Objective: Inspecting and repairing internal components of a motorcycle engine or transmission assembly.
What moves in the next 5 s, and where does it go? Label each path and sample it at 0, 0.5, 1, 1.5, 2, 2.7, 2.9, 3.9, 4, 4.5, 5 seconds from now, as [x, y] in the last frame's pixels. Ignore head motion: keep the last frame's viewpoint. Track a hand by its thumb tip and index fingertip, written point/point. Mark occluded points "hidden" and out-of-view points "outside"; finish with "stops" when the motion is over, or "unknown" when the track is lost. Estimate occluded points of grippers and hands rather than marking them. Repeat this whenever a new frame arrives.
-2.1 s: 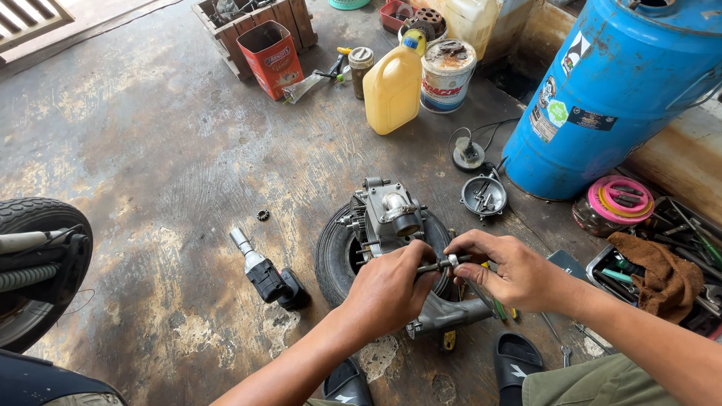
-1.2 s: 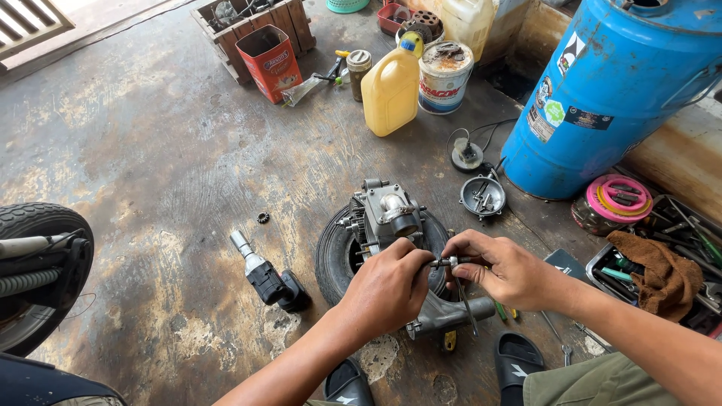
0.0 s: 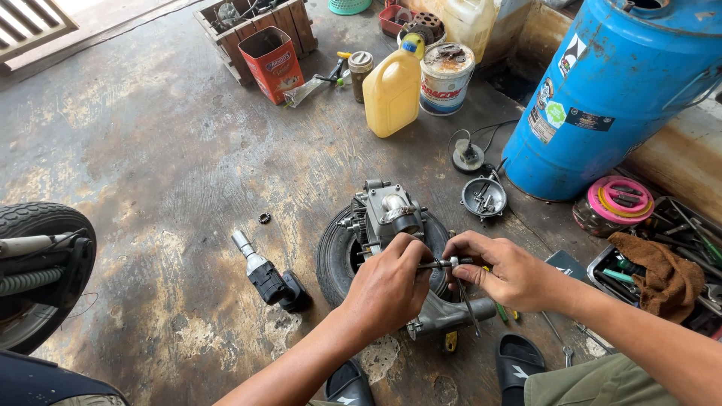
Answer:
left hand: [424, 272]/[420, 258] [424, 274]/[423, 263] [425, 275]/[420, 262] [427, 274]/[422, 272] [425, 277]/[421, 273] [429, 274]/[426, 266] [430, 274]/[425, 268] [434, 271]/[434, 265] [430, 270]/[433, 266] [433, 265]/[432, 273] [435, 269]/[432, 267]

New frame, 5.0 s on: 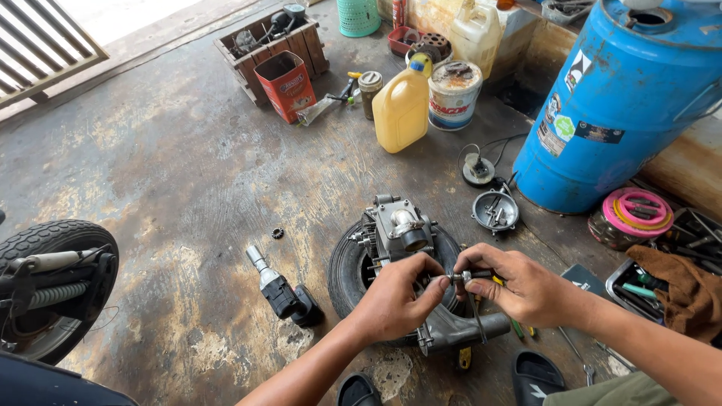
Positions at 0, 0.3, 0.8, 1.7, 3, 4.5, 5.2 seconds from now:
left hand: [442, 285]/[439, 282] [443, 283]/[441, 290] [442, 292]/[439, 282] [442, 288]/[442, 286] [443, 286]/[438, 298] [443, 292]/[442, 285] [444, 294]/[441, 290]

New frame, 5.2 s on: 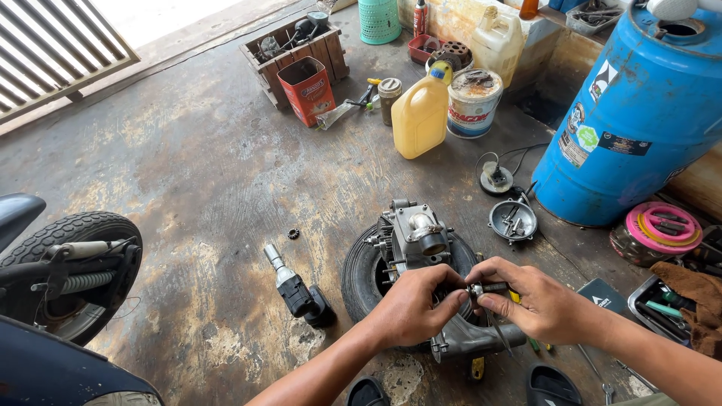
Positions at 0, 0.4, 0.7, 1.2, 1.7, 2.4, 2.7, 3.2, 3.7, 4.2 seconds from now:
dark metal shaft with silver collar: [476, 289] [474, 286] [474, 287] [473, 285] [472, 282] [465, 281] [462, 280] [459, 275] [450, 268] [454, 280]
slim metal wrench: [500, 333] [497, 327] [497, 324] [496, 323] [495, 318] [498, 316] [496, 316] [482, 328] [492, 294] [491, 292]
left hand: [461, 299]/[458, 295] [463, 297]/[457, 291] [461, 301]/[458, 286] [461, 299]/[457, 289] [462, 294]/[459, 281] [453, 289]/[452, 279] [452, 288]/[449, 280] [449, 285]/[445, 280] [442, 280]/[438, 267] [447, 290]/[441, 272]
right hand: [485, 302]/[471, 284] [485, 300]/[471, 277] [484, 298]/[470, 280] [481, 298]/[470, 280] [481, 293]/[469, 276] [476, 295]/[464, 273] [471, 293]/[461, 271] [468, 288]/[455, 269] [488, 265]/[464, 239] [469, 287]/[459, 281]

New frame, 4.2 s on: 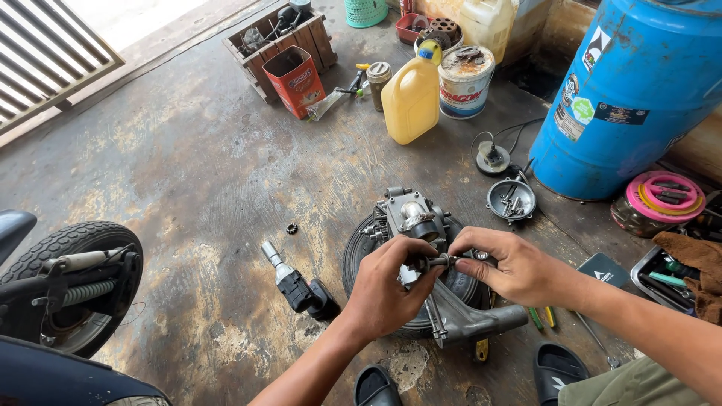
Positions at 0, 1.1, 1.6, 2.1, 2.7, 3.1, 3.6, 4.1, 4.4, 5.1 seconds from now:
dark metal shaft with silver collar: [444, 261] [445, 264] [447, 264] [449, 263] [437, 278] [440, 275] [444, 269] [446, 264] [446, 264] [449, 270]
left hand: [437, 272]/[430, 253] [433, 279]/[440, 257] [434, 278]/[441, 261] [433, 277]/[432, 258] [452, 290]/[445, 266] [450, 288]/[439, 265] [437, 282]/[439, 263] [427, 275]/[433, 260] [432, 275]/[432, 259] [435, 275]/[436, 267]
right hand: [461, 267]/[451, 261] [462, 281]/[440, 251] [463, 281]/[443, 257] [464, 278]/[453, 260] [463, 279]/[445, 264] [467, 280]/[444, 268] [465, 277]/[446, 260] [461, 279]/[450, 258] [459, 279]/[451, 260] [464, 285]/[454, 266]

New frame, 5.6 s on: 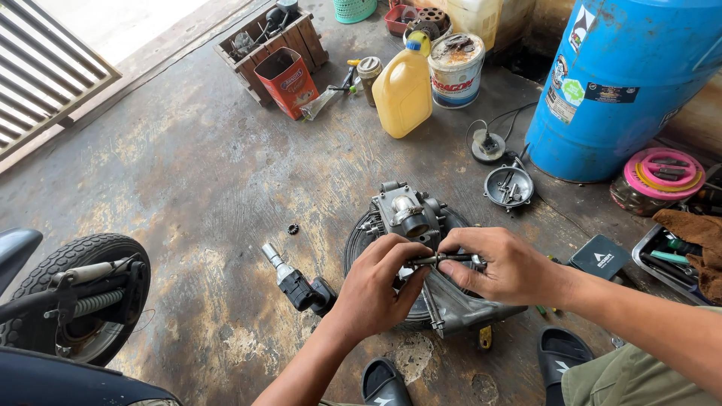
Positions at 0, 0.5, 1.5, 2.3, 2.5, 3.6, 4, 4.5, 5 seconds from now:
dark metal shaft with silver collar: [438, 258] [436, 257] [437, 252] [437, 251] [436, 252] [430, 255] [426, 260] [430, 273] [438, 278]
slim metal wrench: [478, 263] [481, 258] [481, 255] [480, 259] [480, 260] [474, 260] [469, 266] [463, 270] [463, 268]
left hand: [423, 271]/[426, 252] [430, 271]/[425, 254] [420, 262]/[420, 245] [421, 261]/[421, 240] [420, 260]/[420, 238] [418, 263]/[419, 245] [419, 264]/[422, 249] [435, 277]/[433, 250] [439, 293]/[434, 249]
right hand: [448, 268]/[444, 257] [452, 271]/[437, 253] [449, 259]/[441, 246] [447, 261]/[444, 246] [445, 261]/[442, 247] [444, 257]/[432, 252] [444, 264]/[425, 257] [439, 273]/[431, 269] [455, 282]/[425, 258]

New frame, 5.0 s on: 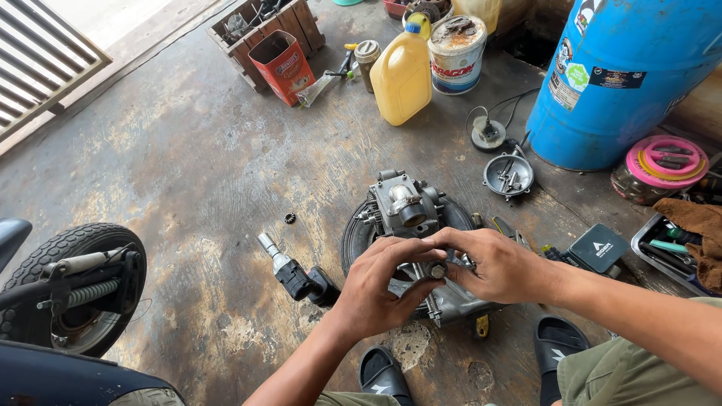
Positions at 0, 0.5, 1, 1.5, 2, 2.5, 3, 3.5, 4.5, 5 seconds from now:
dark metal shaft with silver collar: [437, 270] [434, 263] [426, 255] [426, 255] [427, 256] [426, 258] [419, 251] [420, 254] [436, 259] [436, 259]
left hand: [437, 285]/[433, 240] [434, 279]/[424, 231] [428, 271]/[411, 222] [427, 272]/[412, 224] [428, 272]/[412, 225] [429, 275]/[415, 226] [421, 253]/[426, 232] [416, 248]/[427, 233] [413, 264]/[418, 252] [415, 264]/[421, 255]
right hand: [454, 273]/[424, 249] [454, 276]/[428, 250] [441, 281]/[426, 264] [439, 283]/[435, 267] [437, 281]/[441, 272] [435, 287]/[431, 263] [438, 274]/[430, 272] [431, 275]/[428, 268] [444, 271]/[442, 260] [444, 269]/[445, 259]

